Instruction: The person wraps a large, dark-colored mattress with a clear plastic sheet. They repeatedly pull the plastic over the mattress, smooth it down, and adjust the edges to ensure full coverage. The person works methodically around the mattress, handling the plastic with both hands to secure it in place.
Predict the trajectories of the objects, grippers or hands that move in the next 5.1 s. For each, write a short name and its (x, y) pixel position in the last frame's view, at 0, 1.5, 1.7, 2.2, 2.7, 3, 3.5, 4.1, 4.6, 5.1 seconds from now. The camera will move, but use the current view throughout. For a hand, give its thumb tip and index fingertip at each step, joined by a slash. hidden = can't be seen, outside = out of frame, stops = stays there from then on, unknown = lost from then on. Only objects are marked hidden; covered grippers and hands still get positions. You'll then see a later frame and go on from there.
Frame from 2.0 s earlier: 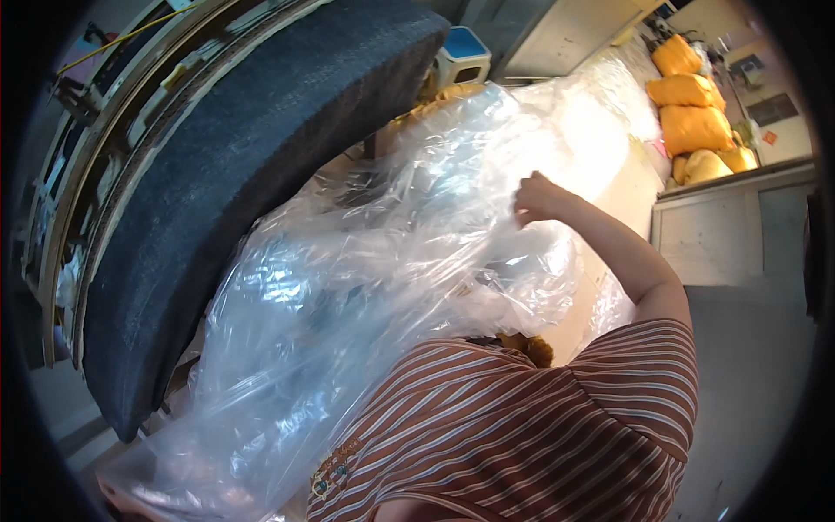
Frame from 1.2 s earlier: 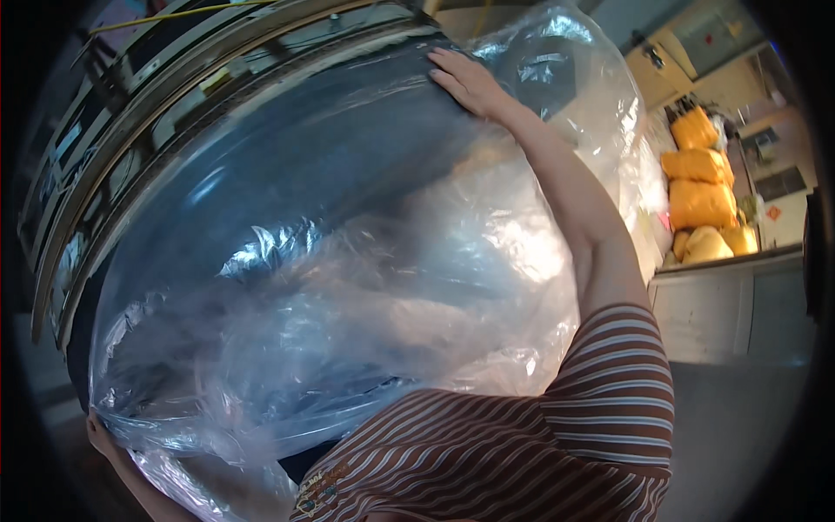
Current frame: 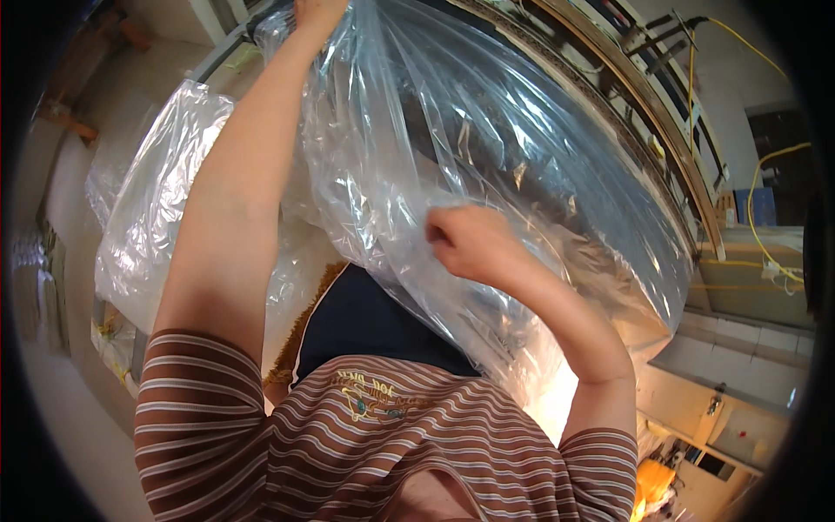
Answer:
large clear plastic sheet: (476, 202) (552, 273) (548, 264) (536, 259) (552, 248) (545, 267) (554, 222) (540, 205) (547, 203) (557, 207)
left hand: outside outside outside outside outside (181, 43)/(184, 42) outside outside outside outside
right hand: (442, 239)/(452, 227) (667, 339)/(683, 338) (656, 333)/(667, 333) (648, 336)/(651, 332) (673, 260)/(667, 265) (667, 254)/(669, 258) (707, 242)/(704, 238) (685, 231)/(686, 234) (696, 240)/(692, 249) (681, 259)/(675, 269)

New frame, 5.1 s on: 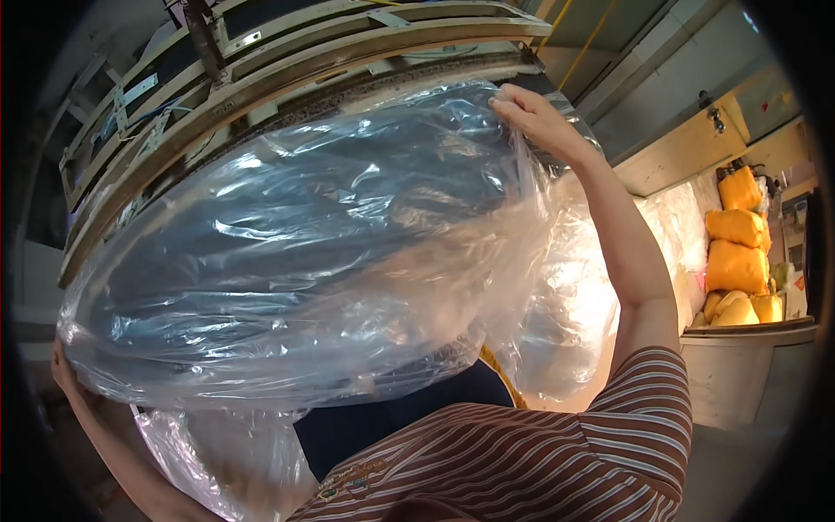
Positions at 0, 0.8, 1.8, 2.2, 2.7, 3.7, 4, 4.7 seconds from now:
large clear plastic sheet: (326, 254) (422, 320) (391, 272) (291, 317) (265, 310) (375, 278) (387, 279) (375, 296)
left hand: (56, 334)/(56, 335) (176, 292)/(178, 287) (105, 379)/(116, 377) (104, 301)/(104, 300) (102, 291)/(104, 289) (100, 307)/(99, 305) (102, 334)/(101, 333) (77, 386)/(73, 378)
right hand: (494, 101)/(506, 114) (632, 321)/(635, 319) (529, 95)/(532, 81) (499, 49)/(506, 43) (135, 327)/(124, 312) (601, 173)/(606, 149) (568, 285)/(574, 287) (474, 171)/(480, 136)

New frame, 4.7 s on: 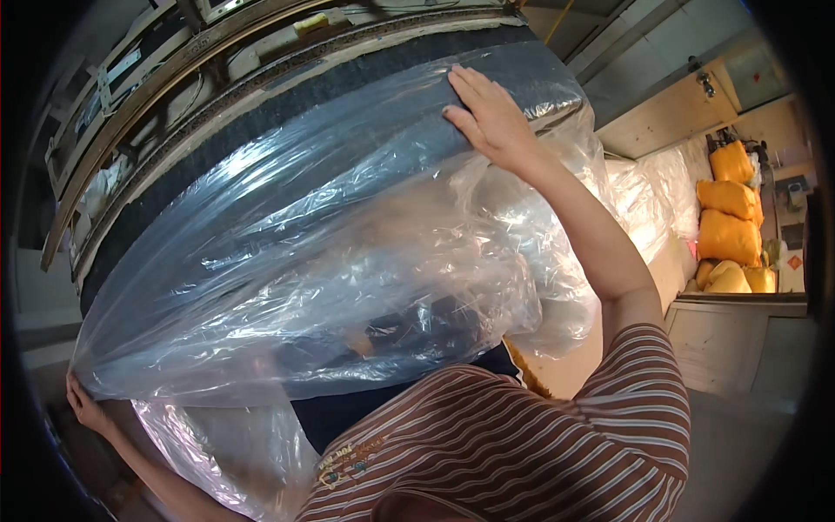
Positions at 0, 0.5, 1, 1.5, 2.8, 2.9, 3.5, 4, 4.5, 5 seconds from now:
large clear plastic sheet: (359, 241) (369, 267) (321, 213) (318, 195) (374, 259) (383, 260) (433, 236) (406, 268) (371, 281) (430, 207)
left hand: (72, 379)/(69, 372) (112, 443)/(109, 435) (83, 285)/(83, 282) (81, 255)/(83, 264) (111, 439)/(103, 435) (102, 417)/(94, 411) (423, 124)/(424, 114) (254, 119)/(251, 112) (98, 284)/(96, 279) (81, 332)/(79, 334)
right hand: (454, 109)/(459, 76) (450, 54)/(451, 52) (468, 16)/(470, 16) (464, 7)/(479, 8) (428, 101)/(422, 91) (427, 105)/(420, 93) (479, 136)/(444, 127) (448, 215)/(464, 197) (553, 258)/(559, 252) (664, 41)/(674, 38)

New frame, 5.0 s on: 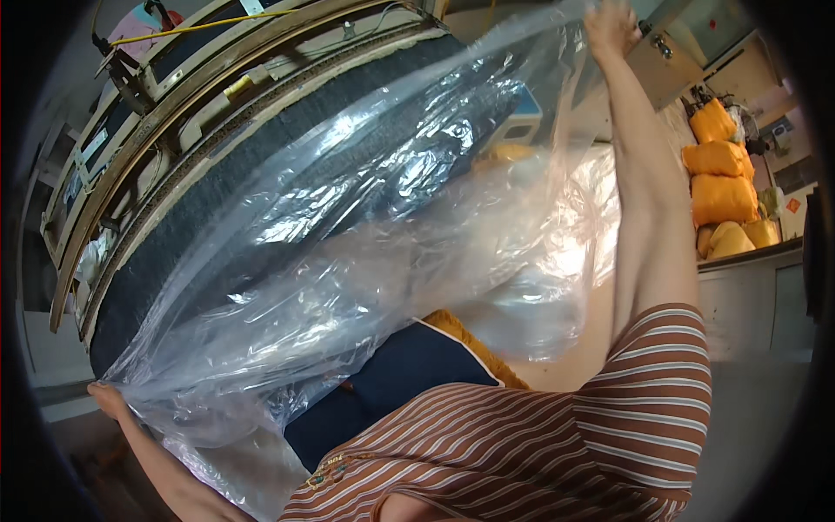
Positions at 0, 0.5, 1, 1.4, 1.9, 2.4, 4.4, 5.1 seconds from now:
large clear plastic sheet: (365, 241) (338, 240) (242, 305) (248, 299) (207, 363) (313, 247) (249, 283) (236, 277)
left hand: (97, 380)/(96, 382) (108, 394)/(105, 399) (93, 348)/(94, 347) (92, 340)/(94, 339) (92, 341)/(94, 339) (97, 333)/(96, 335) (85, 384)/(88, 382) (87, 315)/(88, 320)
right hand: (595, 11)/(606, 5) (449, 56)/(452, 43) (360, 24)/(359, 24) (105, 335)/(115, 341) (575, 132)/(571, 145) outside (437, 11)/(440, 6) (438, 17)/(448, 23)

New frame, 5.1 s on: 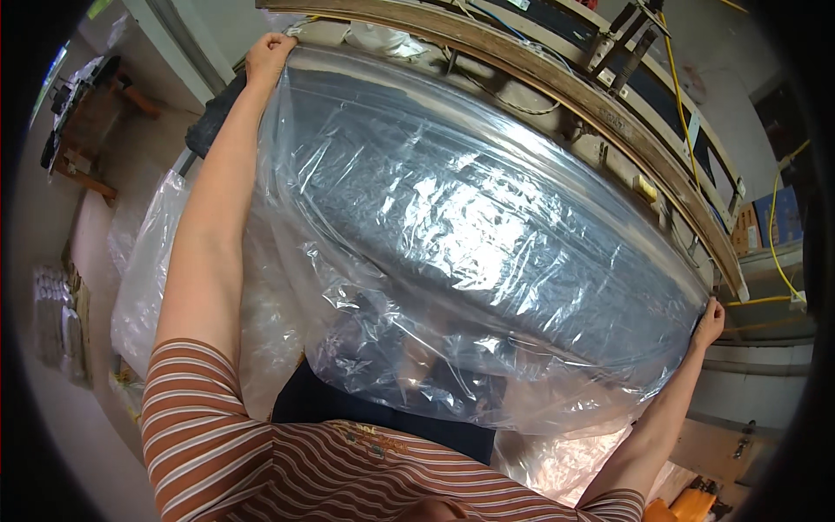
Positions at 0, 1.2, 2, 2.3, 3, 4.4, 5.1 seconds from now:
large clear plastic sheet: (457, 248) (537, 331) (490, 346) (478, 338) (445, 346) (475, 250) (475, 257)
left hand: (294, 40)/(287, 43) (348, 68)/(350, 57) (202, 200)/(195, 202) (199, 214)/(200, 213) (163, 298)/(164, 290) (328, 46)/(315, 56) (245, 70)/(248, 69)
right hand: (714, 297)/(711, 303) (665, 363)/(684, 349) (606, 345)/(639, 315) (614, 322)/(640, 289) (620, 258)/(638, 249) (681, 257)/(693, 268) (655, 280)/(654, 283)

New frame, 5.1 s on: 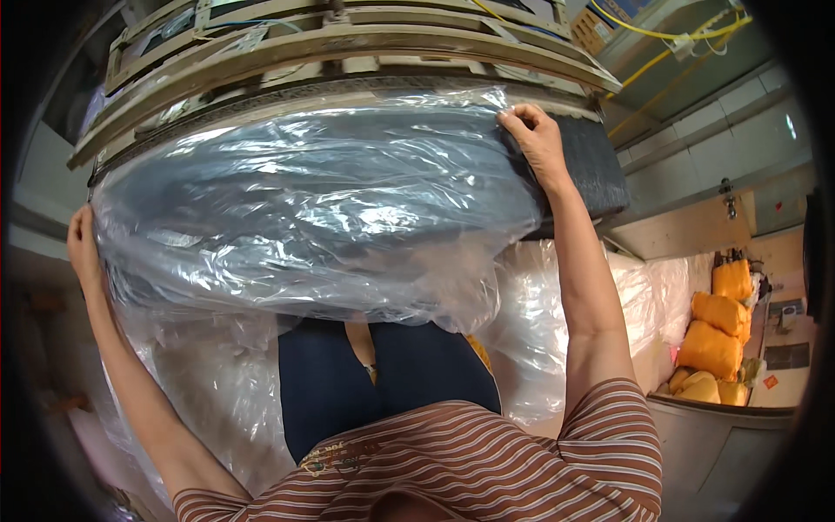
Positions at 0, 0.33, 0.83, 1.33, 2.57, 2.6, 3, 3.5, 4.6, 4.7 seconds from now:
large clear plastic sheet: (320, 215) (365, 235) (378, 341) (312, 475) (443, 284) (384, 263) (399, 234) (427, 229) (496, 233) (496, 233)
large clear plastic sheet: hidden hidden hidden hidden hidden hidden hidden hidden (556, 326) (575, 328)
left hand: (88, 212)/(90, 209) (236, 256)/(231, 233) (300, 357)/(305, 351) (223, 462)/(120, 403) (72, 241)/(70, 244) (78, 247)/(76, 250) (74, 247)/(70, 246) (217, 197)/(217, 171) (225, 151)/(219, 127) (234, 152)/(227, 125)
right hand: (503, 118)/(507, 121) (533, 136)/(538, 134) (547, 156)/(555, 153) (474, 353)/(444, 334) (685, 170)/(684, 168) (695, 151)/(695, 149) (584, 160)/(593, 141) (584, 130)/(606, 123) (589, 323)/(587, 321) (611, 320)/(609, 317)

